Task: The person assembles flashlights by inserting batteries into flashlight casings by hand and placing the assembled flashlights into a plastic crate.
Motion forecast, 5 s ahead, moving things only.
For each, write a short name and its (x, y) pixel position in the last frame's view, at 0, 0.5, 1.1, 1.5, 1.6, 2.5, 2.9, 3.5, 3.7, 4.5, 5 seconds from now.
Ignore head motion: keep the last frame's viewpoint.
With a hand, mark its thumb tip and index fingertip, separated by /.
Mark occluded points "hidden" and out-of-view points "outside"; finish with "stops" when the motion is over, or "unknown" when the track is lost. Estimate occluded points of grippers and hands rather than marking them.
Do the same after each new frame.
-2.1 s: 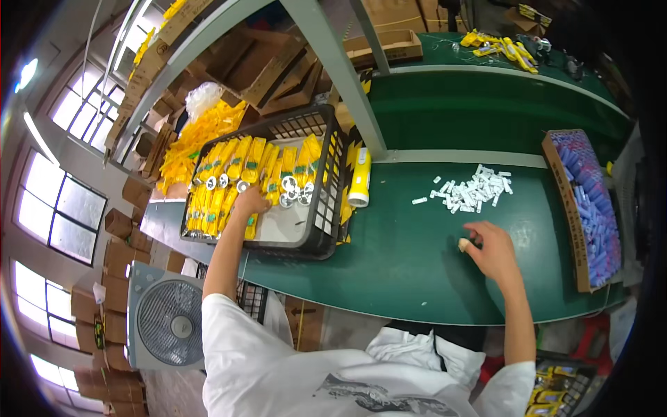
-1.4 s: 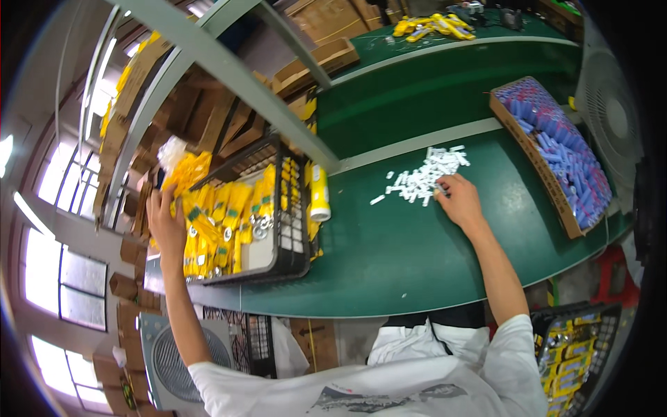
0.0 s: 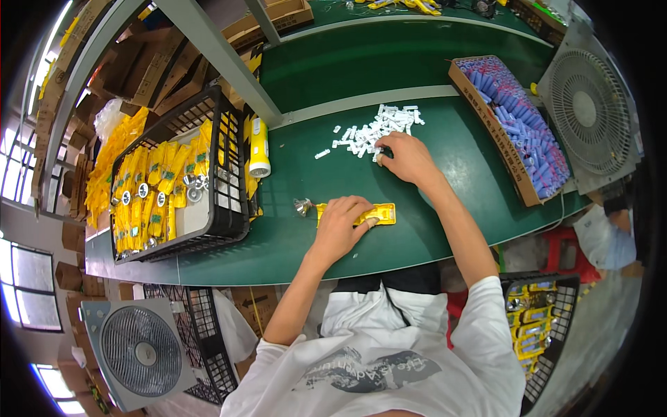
bunch of purple batteries: hidden hidden (503, 125) (515, 98) (513, 92) (455, 156) stops
small bunch of purple batteries: hidden hidden hidden hidden hidden hidden (531, 119) (472, 145) (477, 148) (474, 153) (474, 153)
purple battery with wires: hidden hidden hidden hidden hidden hidden hidden (449, 118) (449, 118) (447, 116) (375, 200)
left hand: (373, 224)/(371, 207) (370, 220)/(367, 216) (367, 220)/(362, 218) (364, 220)/(360, 216) (363, 221)/(359, 217) (365, 221)/(360, 219) (366, 220)/(363, 216) stops
right hand: (385, 158)/(381, 148) (506, 123)/(515, 97) (498, 130)/(506, 117) (514, 108)/(524, 94) (514, 100)/(524, 78) (517, 174)/(506, 135) (530, 126)/(527, 109) (465, 155)/(466, 131) (473, 148)/(474, 126) (452, 121)/(450, 114) (389, 213)/(389, 206)

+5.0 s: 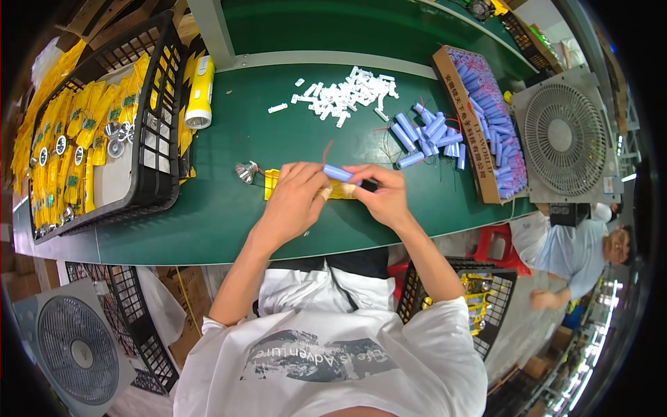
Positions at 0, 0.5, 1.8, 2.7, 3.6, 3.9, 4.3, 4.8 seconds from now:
yellow flashlight casing with reflector: (315, 186) (307, 187) (289, 192) (307, 195) stops
purple battery with wires: (340, 174) (336, 182) (310, 190) (312, 193) (319, 193) stops
small white plastic clip: hidden hidden hidden hidden (361, 148) (355, 194) (345, 190) hidden
left hand: (327, 192)/(323, 187) (312, 189)/(312, 182) (287, 190)/(289, 184) (300, 201)/(299, 189) stops
right hand: (347, 188)/(349, 180) (342, 192)/(345, 185) (319, 199)/(307, 186) (324, 201)/(310, 194) (370, 146)/(368, 137) (367, 191)/(364, 183) (352, 191)/(353, 185) (347, 192)/(341, 164)

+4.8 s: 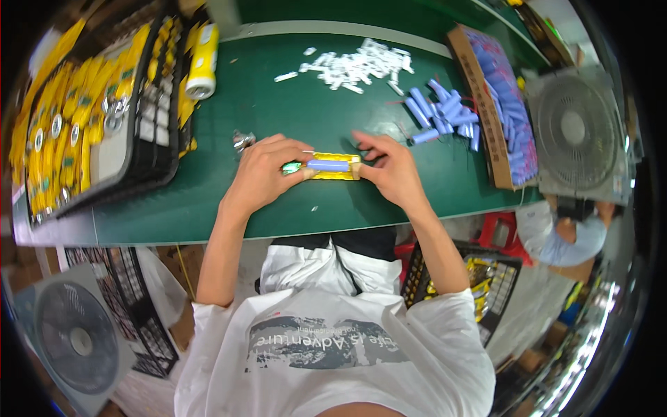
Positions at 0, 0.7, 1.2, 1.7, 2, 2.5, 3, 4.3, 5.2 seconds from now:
yellow flashlight casing with reflector: (318, 167) (480, 229) (499, 279) (496, 294) (494, 287) stops
purple battery with wires: (329, 166) (480, 237) (493, 280) (491, 293) stops
left hand: (307, 172)/(307, 158) (330, 176)/(330, 125) (316, 153)/(315, 140) (314, 156)/(314, 144) (311, 155)/(310, 144) (306, 154)/(306, 146) (306, 153)/(306, 145) (281, 141)/(283, 132) (292, 147)/(292, 139)
right hand: (359, 166)/(353, 137) (443, 241)/(463, 221) (466, 266)/(463, 281) (466, 276)/(461, 291) (464, 276)/(462, 291) (487, 271)/(489, 274) (498, 260)/(494, 271) (496, 274)/(493, 279) (478, 262)/(478, 264)

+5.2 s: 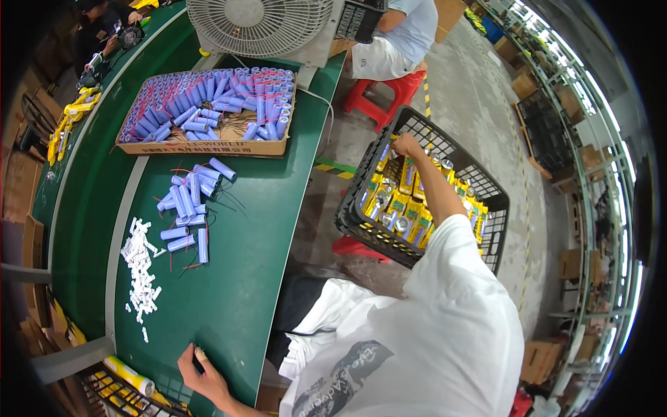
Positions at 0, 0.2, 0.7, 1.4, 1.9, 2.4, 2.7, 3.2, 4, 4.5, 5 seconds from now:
yellow flashlight casing with reflector: hidden hidden hidden hidden hidden hidden hidden outside hidden (207, 358) (206, 347)
yellow flashlight casing with battery: (387, 153) (386, 153) (384, 156) (408, 161) (391, 171) hidden hidden hidden hidden hidden hidden
left hand: (196, 355)/(191, 350) (195, 355)/(189, 350) (197, 354)/(192, 349) (199, 349)/(194, 343) (197, 356)/(191, 351) (199, 359)/(193, 353) (197, 400)/(187, 396) outside unknown
right hand: (386, 150)/(388, 149) (390, 151)/(391, 151) (394, 154)/(400, 157) (416, 153)/(422, 150) (386, 158)/(386, 147) (378, 150)/(379, 142) (397, 139)/(394, 129) (173, 292)/(154, 285) (164, 286)/(151, 277) (196, 252)/(184, 250) (224, 245)/(201, 242)

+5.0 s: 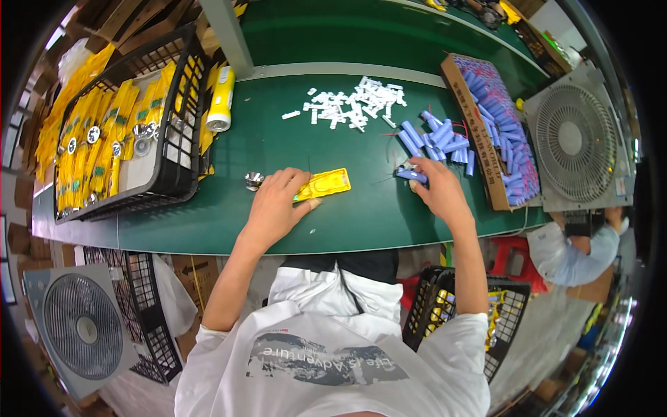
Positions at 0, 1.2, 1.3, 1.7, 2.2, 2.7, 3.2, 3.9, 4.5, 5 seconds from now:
purple battery with wires: (413, 176) (331, 186) (339, 178) (352, 170) (341, 190) (335, 192) (335, 190) (333, 188) (337, 186) (348, 178)
left hand: (315, 202)/(308, 179) (317, 195)/(313, 190) (319, 194)/(315, 190) (328, 194)/(323, 190) (328, 196)/(327, 188) (312, 208)/(308, 198) (313, 214)/(307, 207) (309, 212)/(305, 206) (268, 204)/(261, 192) (320, 197)/(318, 184)
right hand: (418, 185)/(414, 162) (344, 192)/(342, 181) (346, 187)/(345, 173) (353, 182)/(354, 167) (346, 196)/(347, 182) (345, 197)/(343, 186) (340, 196)/(338, 182) (338, 196)/(338, 181) (340, 193)/(342, 179) (345, 189)/(349, 173)

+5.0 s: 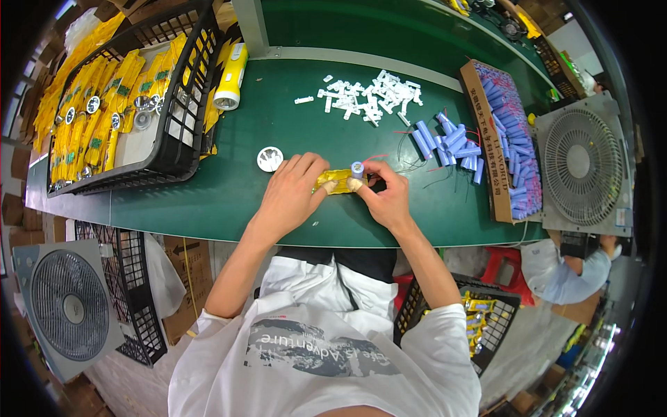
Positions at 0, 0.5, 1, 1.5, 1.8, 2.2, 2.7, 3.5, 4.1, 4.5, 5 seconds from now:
yellow flashlight casing with reflector: (327, 182) (326, 184) (320, 186) (323, 187) (328, 186) (331, 187) (323, 186) (313, 180) (315, 179) (313, 181) (316, 199)
purple battery with wires: (357, 171) (344, 181) (335, 184) (340, 183) (338, 185) (346, 185) (336, 185) (324, 179) (326, 178) (326, 178) (323, 197)
small white plastic clip: hidden hidden hidden hidden hidden hidden hidden (422, 155) (363, 176) (352, 172) hidden
left hand: (326, 188)/(325, 174) (321, 190)/(320, 183) (315, 190)/(315, 186) (320, 197)/(321, 180) (322, 195)/(322, 179) (321, 195)/(321, 183) (320, 193)/(319, 181) (306, 190)/(305, 176) (315, 191)/(310, 173) (313, 193)/(310, 175) (311, 213)/(320, 184)
right hand: (352, 182)/(358, 166) (354, 188)/(355, 178) (352, 191)/(338, 180) (355, 193)/(341, 184) (353, 195)/(343, 186) (358, 195)/(332, 181) (361, 169)/(349, 152) (416, 163)/(427, 155) (371, 172)/(369, 164) (355, 170)/(351, 163) (350, 223)/(343, 193)

